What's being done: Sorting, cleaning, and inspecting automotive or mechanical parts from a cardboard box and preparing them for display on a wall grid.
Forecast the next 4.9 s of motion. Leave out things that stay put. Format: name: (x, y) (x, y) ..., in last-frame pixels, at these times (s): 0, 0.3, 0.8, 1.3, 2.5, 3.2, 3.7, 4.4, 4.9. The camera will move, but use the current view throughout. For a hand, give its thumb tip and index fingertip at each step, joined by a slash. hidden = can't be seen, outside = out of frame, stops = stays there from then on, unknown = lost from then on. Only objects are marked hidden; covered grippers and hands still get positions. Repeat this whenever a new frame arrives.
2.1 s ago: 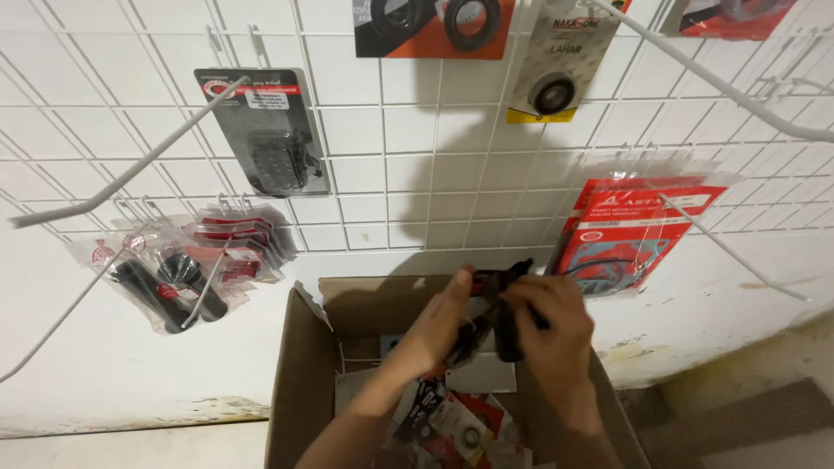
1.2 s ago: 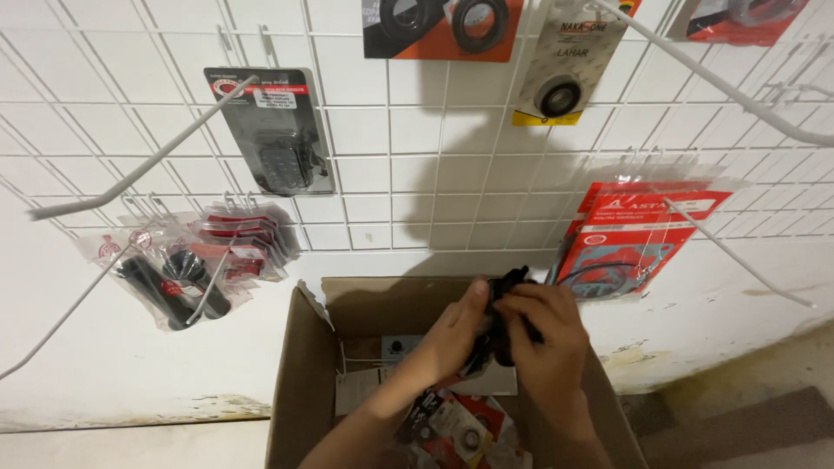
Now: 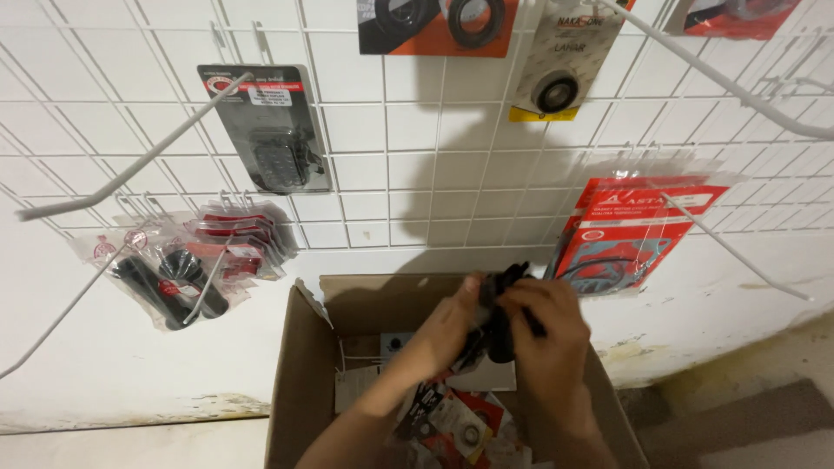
carded blister pack with white back: (476, 326) (480, 331) (476, 322) (472, 311) (483, 323) (466, 302) (432, 288) (402, 286) (420, 290)
dark grey and yellow cleaning cloth: (502, 317) (504, 316) (507, 313) (509, 309) (503, 314) (496, 317) (483, 337) (471, 356) (461, 363)
left hand: (471, 285)/(476, 275) (480, 286)/(488, 276) (468, 279)/(476, 268) (457, 270)/(461, 259) (473, 286)/(500, 273) (436, 274)/(444, 260) (375, 263)/(450, 227) (340, 293)/(384, 223) (409, 307)/(414, 249)
right hand: (507, 310)/(506, 297) (501, 312)/(502, 300) (513, 302)/(510, 291) (517, 310)/(505, 297) (500, 312)/(499, 300) (493, 299)/(497, 286) (480, 320)/(477, 303) (457, 340)/(456, 330) (460, 346)/(456, 334)

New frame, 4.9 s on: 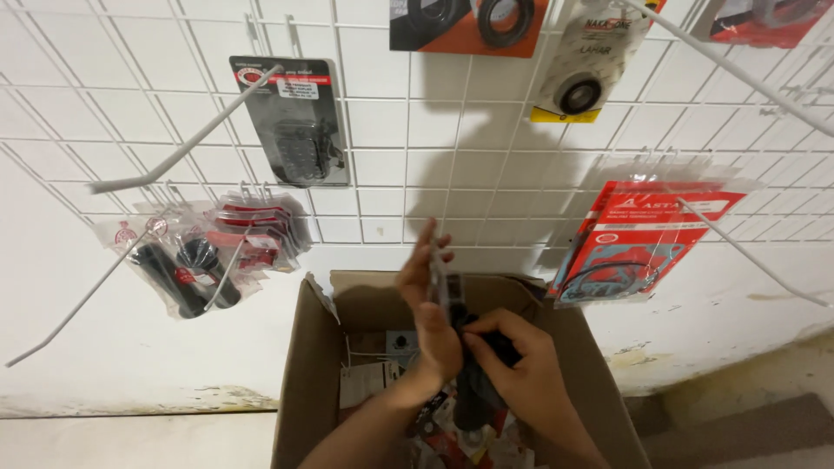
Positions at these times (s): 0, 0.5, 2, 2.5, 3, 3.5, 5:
carded blister pack with white back: (440, 289) (433, 280) (484, 312) (488, 316) (497, 326) (508, 306) (500, 322)
dark grey and yellow cleaning cloth: (474, 365) (489, 359) (500, 334) (502, 326) (509, 329) (509, 349) (525, 313)
left hand: (429, 305)/(435, 248) (401, 271)/(428, 229) (474, 276)/(513, 264) (479, 280)/(524, 264) (494, 288)/(534, 281) (483, 300)/(513, 257) (482, 288)/(530, 272)
right hand: (474, 347)/(470, 335) (478, 352)/(473, 341) (505, 293)/(512, 293) (510, 315)/(512, 300) (510, 318)/(511, 307) (488, 337)/(522, 294) (526, 294)/(533, 281)

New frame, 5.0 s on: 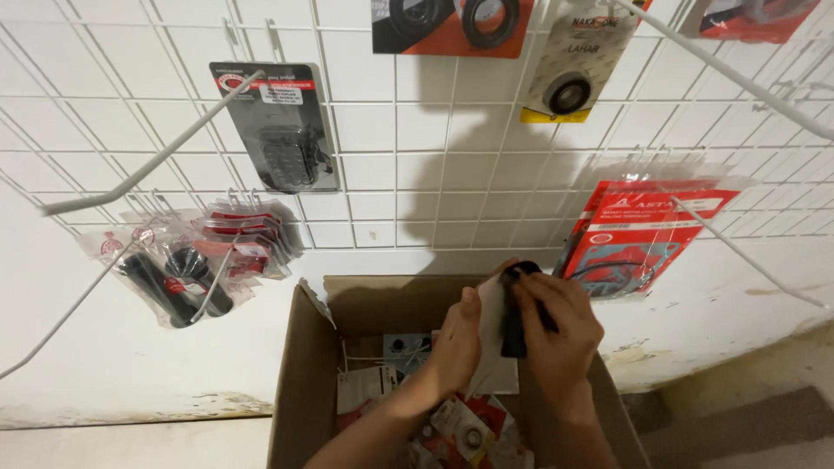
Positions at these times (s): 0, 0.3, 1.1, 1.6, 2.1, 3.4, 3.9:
carded blister pack with white back: (491, 323) (477, 313) (440, 280) (452, 290) (451, 287) (413, 293) (400, 280)
dark grey and yellow cleaning cloth: (517, 313) (502, 313) (449, 316) (474, 313) (472, 312) (471, 323) (430, 364)
left hand: (473, 290)/(521, 272) (448, 283)/(489, 269) (398, 272)/(455, 241) (402, 278)/(444, 254) (404, 273)/(465, 252) (401, 265)/(422, 242) (395, 254)/(418, 233)
right hand: (518, 294)/(525, 281) (498, 306)/(501, 293) (445, 345)/(436, 309) (472, 312)/(470, 289) (467, 317)/(467, 289) (464, 320)/(463, 295) (425, 373)/(416, 353)

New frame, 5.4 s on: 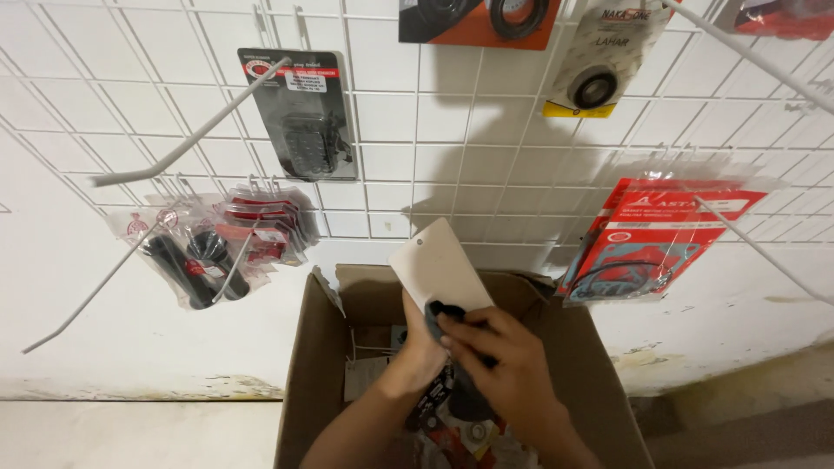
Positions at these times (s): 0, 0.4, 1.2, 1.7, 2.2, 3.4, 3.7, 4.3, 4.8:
carded blister pack with white back: (442, 284) (462, 287) (408, 273) (438, 284) (433, 281) (442, 280) (438, 278) (447, 273) (451, 288)
dark grey and yellow cleaning cloth: (456, 349) (465, 345) (499, 327) (512, 312) (547, 296) (474, 315) (457, 306) (455, 321) (475, 301)
left hand: (432, 266)/(457, 249) (434, 274)/(460, 258) (410, 250)/(440, 238) (423, 246)/(454, 235) (415, 242)/(447, 233) (435, 264)/(469, 257) (439, 265)/(473, 259) (434, 268)/(470, 264) (434, 269)/(471, 266)
right hand: (449, 346)/(443, 325) (458, 339)/(454, 310) (532, 286)/(537, 271) (506, 328)/(521, 280) (525, 314)/(541, 283) (486, 350)/(473, 307) (446, 335)/(446, 286) (435, 361)/(427, 316) (466, 318)/(473, 276)

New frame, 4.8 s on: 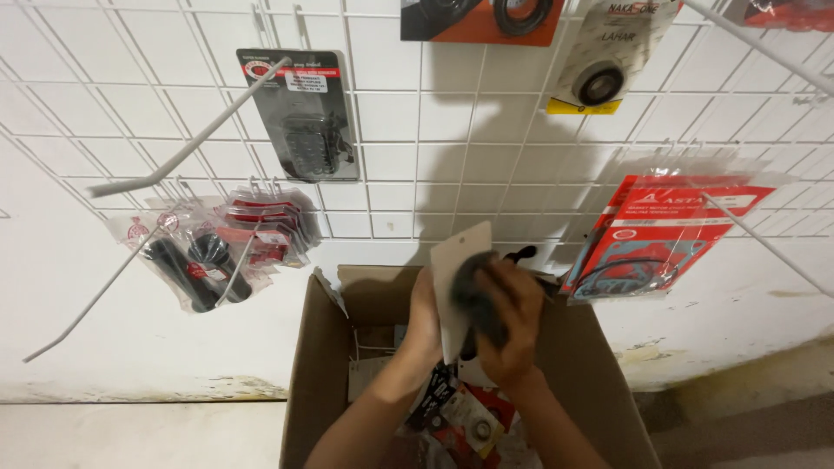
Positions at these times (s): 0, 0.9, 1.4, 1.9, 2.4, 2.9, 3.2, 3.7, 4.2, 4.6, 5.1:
carded blister pack with white back: (456, 287) (421, 260) (464, 267) (458, 269) (477, 335) (485, 316) (478, 341) (458, 283) (400, 263) (417, 264) (462, 270)
dark grey and yellow cleaning cloth: (481, 300) (453, 329) (477, 313) (471, 313) (515, 305) (525, 291) (510, 304) (489, 303) (440, 337) (447, 330) (462, 320)
left hand: (439, 268)/(476, 265) (404, 231)/(436, 205) (445, 266)/(467, 229) (451, 287)/(443, 256) (477, 283)/(494, 274) (490, 280)/(510, 270) (493, 286)/(508, 273) (438, 257)/(444, 252) (413, 244)/(419, 229) (436, 263)/(434, 238) (459, 300)/(450, 262)
right hand: (471, 316)/(478, 275) (435, 357)/(435, 322) (461, 335)/(470, 293) (455, 362)/(452, 306) (489, 332)/(489, 301) (516, 305)/(522, 268) (484, 330)/(488, 297) (476, 319)/(476, 289) (432, 363)/(424, 332) (429, 379)/(432, 323) (444, 349)/(440, 316)

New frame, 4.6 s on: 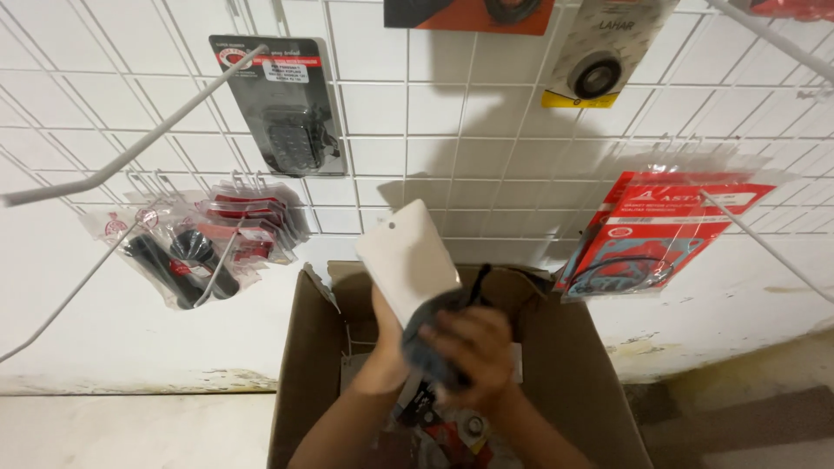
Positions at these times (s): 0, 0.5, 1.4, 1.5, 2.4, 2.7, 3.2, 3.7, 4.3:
carded blister pack with white back: (410, 267) (457, 273) (396, 273) (400, 266) (466, 268) (433, 272) (481, 315) (480, 318) (446, 287)
dark grey and yellow cleaning cloth: (440, 336) (456, 326) (466, 315) (450, 329) (472, 307) (474, 310) (517, 285) (517, 298) (483, 297)
left hand: (430, 266)/(428, 240) (453, 304)/(445, 265) (421, 251)/(409, 220) (429, 247)/(417, 214) (465, 276)/(465, 243) (410, 261)/(412, 245) (470, 272)/(495, 264) (490, 267)/(504, 291) (395, 248)/(429, 242)
right hand: (422, 387)/(425, 329) (437, 355)/(433, 322) (446, 344)/(446, 307) (440, 352)/(434, 318) (458, 328)/(462, 279) (471, 331)/(460, 293) (513, 310)/(508, 268) (506, 302)/(509, 279) (475, 299)/(469, 281)

